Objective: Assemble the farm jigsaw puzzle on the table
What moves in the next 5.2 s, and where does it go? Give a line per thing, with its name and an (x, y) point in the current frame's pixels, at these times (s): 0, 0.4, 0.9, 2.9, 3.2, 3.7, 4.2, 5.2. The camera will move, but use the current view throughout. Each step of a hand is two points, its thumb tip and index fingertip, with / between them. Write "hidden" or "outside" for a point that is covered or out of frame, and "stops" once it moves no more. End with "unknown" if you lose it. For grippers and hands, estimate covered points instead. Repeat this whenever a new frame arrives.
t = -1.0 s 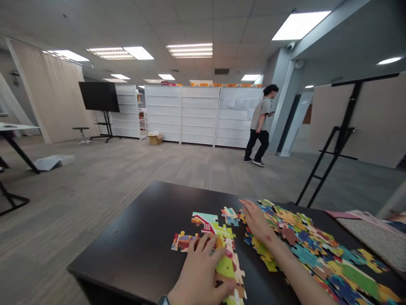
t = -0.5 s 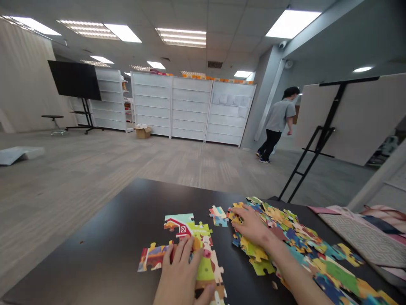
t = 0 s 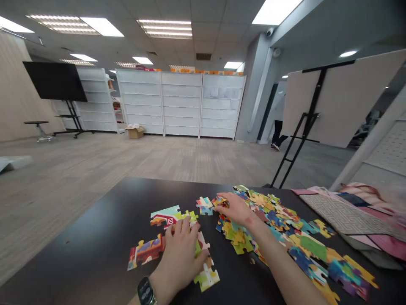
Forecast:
left hand: (205, 250)/(201, 230) (239, 259)/(237, 237) (271, 297)/(269, 272) (205, 248)/(208, 226) (204, 246)/(199, 221) (196, 248)/(190, 221) (194, 248)/(190, 221) (183, 212)/(186, 213)
right hand: (219, 203)/(218, 193) (268, 252)/(261, 247) (302, 256)/(292, 255) (286, 215)/(280, 215) (272, 195)/(276, 197) (263, 186)/(264, 186) (267, 194)/(269, 195) (190, 222)/(199, 229)

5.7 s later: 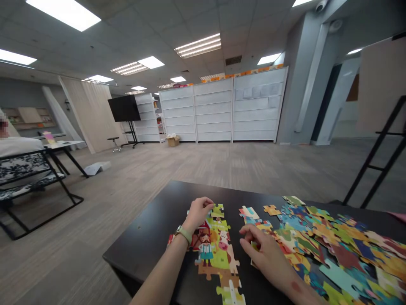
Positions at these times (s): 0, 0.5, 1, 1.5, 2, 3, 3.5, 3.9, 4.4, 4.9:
lime green puzzle piece: (217, 210) (220, 211) (242, 232) (241, 236) (243, 238) (234, 244) (229, 244) (230, 248) (222, 242) (226, 243)
green puzzle piece with white sheep: (254, 247) (253, 254) (249, 269) (252, 248) (254, 243) (247, 242) (242, 246) (242, 250) (233, 243) (242, 247)
left hand: (213, 204)/(214, 206) (216, 206)/(216, 207) (238, 222)/(239, 223) (235, 239)/(238, 239) (238, 253)/(243, 226) (230, 253)/(234, 248) (208, 236)/(217, 222) (211, 259)/(212, 235) (212, 262)/(220, 242) (215, 258)/(223, 241)
right hand: (240, 238)/(239, 237) (247, 223)/(243, 233) (253, 284)/(239, 256) (250, 237)/(242, 235) (257, 230)/(250, 225) (248, 236)/(245, 236) (241, 251)/(235, 239) (239, 253)/(233, 245) (233, 250)/(228, 249) (259, 244)/(239, 224)

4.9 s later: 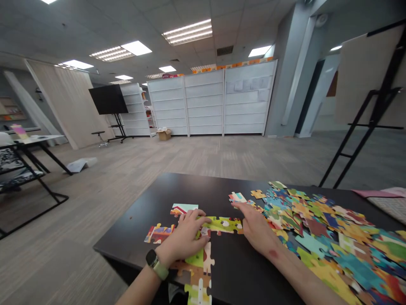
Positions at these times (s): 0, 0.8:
left hand: (206, 238)/(214, 222) (200, 233)/(200, 217)
right hand: (246, 223)/(229, 207) (239, 214)/(231, 214)

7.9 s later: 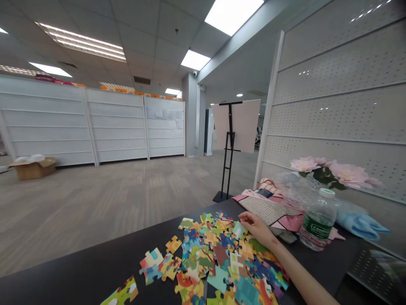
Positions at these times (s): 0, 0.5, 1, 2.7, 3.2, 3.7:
pale blue edge puzzle piece: (239, 229) (237, 226) (164, 236) outside stops
teal and green puzzle piece: hidden hidden hidden (239, 221) (221, 231) (186, 251)
right hand: (241, 221)/(238, 219) (240, 220)/(240, 218) (169, 239)/(168, 231) (234, 222)/(233, 220) unknown

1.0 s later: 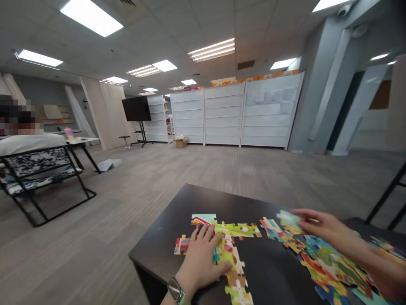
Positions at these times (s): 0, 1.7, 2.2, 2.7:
pale blue edge puzzle piece: (289, 219) (213, 224) stops
teal and green puzzle piece: hidden outside (400, 270) (335, 246)
right hand: (298, 224)/(292, 217) outside unknown

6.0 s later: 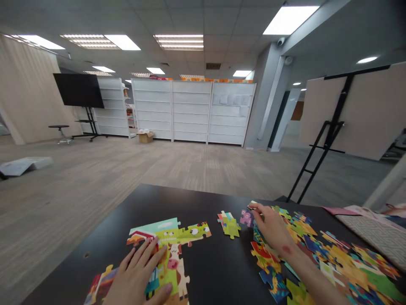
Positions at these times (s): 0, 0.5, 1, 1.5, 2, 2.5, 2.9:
lime green puzzle piece: (297, 293) (297, 293) (297, 293) outside outside outside outside
right hand: (255, 211)/(249, 209) (236, 237)/(229, 224) (254, 212)/(247, 204) outside outside outside outside

